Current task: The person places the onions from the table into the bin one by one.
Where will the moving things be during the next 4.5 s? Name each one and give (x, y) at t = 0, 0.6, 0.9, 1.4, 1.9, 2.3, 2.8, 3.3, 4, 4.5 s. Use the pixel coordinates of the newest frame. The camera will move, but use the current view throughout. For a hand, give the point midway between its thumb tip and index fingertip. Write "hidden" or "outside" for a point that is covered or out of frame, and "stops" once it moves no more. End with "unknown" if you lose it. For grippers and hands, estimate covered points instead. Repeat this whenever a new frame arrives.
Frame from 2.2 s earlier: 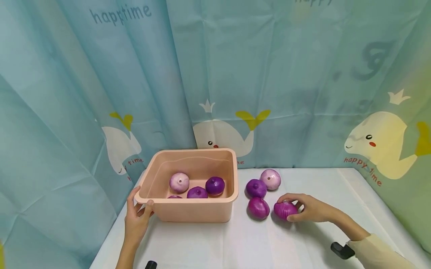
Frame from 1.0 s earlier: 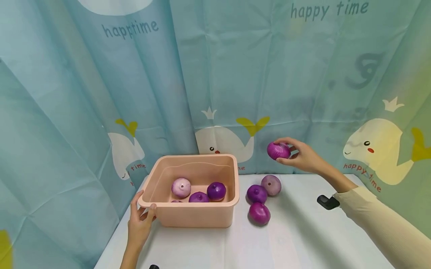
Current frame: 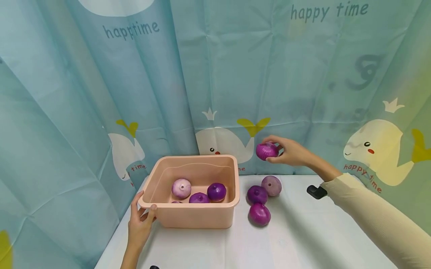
magenta onion: (267, 151) (226, 155) (210, 159) (200, 164) (200, 190) stops
right hand: (264, 153) (222, 157) (206, 161) (196, 167) (197, 165) (206, 162) (236, 160) (258, 161) (265, 164) (271, 174)

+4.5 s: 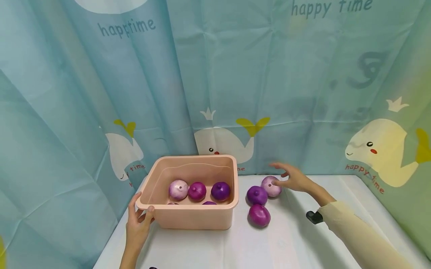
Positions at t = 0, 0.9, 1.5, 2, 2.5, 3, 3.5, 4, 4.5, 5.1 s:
pale purple onion: (271, 186) (271, 186) (270, 187) (273, 180) (270, 161) (268, 149) (259, 144) (223, 147) (199, 158) (196, 164)
right hand: (271, 175) (271, 186) (271, 186) (272, 180) (270, 162) (268, 150) (259, 145) (223, 147) (198, 158) (195, 166)

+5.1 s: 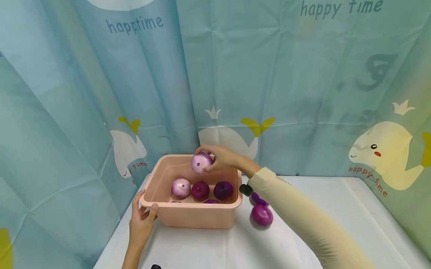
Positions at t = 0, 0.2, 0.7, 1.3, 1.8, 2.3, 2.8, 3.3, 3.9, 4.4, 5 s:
pale purple onion: (201, 163) (209, 193) stops
dark purple onion: (258, 200) (258, 200) (258, 200) (258, 200) (258, 200) (258, 200) (258, 200) (261, 194) (262, 195) (268, 185) (270, 152)
right hand: (199, 164) (198, 162) (205, 160) (239, 158) (256, 163) (258, 177) (262, 189) (260, 193) (261, 194) (265, 185) (269, 152)

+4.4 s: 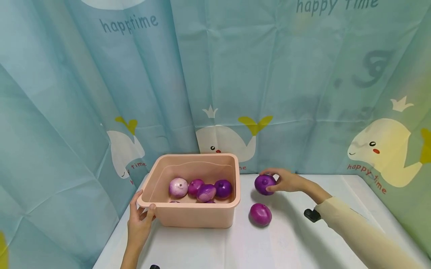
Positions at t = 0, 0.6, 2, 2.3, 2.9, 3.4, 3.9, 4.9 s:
dark purple onion: (265, 185) (267, 151) (241, 147) (221, 152) (203, 162) (204, 177) stops
right hand: (264, 184) (267, 151) (239, 147) (219, 152) (199, 162) (198, 159) (204, 158) (256, 169)

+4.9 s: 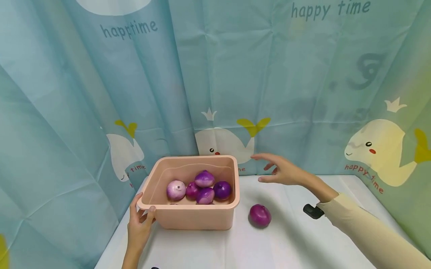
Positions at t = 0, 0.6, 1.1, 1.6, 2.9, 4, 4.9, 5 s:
magenta onion: (259, 216) (259, 216) (259, 216) (258, 213) (260, 211) (263, 153) (229, 149) (221, 152)
right hand: (255, 169) (264, 184) (260, 204) (257, 213) (259, 208) (263, 152) (227, 149) (219, 150)

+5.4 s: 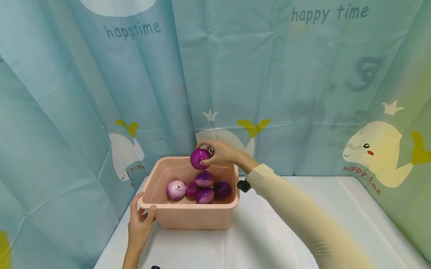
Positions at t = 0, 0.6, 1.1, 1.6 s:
magenta onion: (201, 159) (193, 164) (185, 200) (185, 200)
right hand: (199, 158) (191, 164) (190, 161) (215, 160)

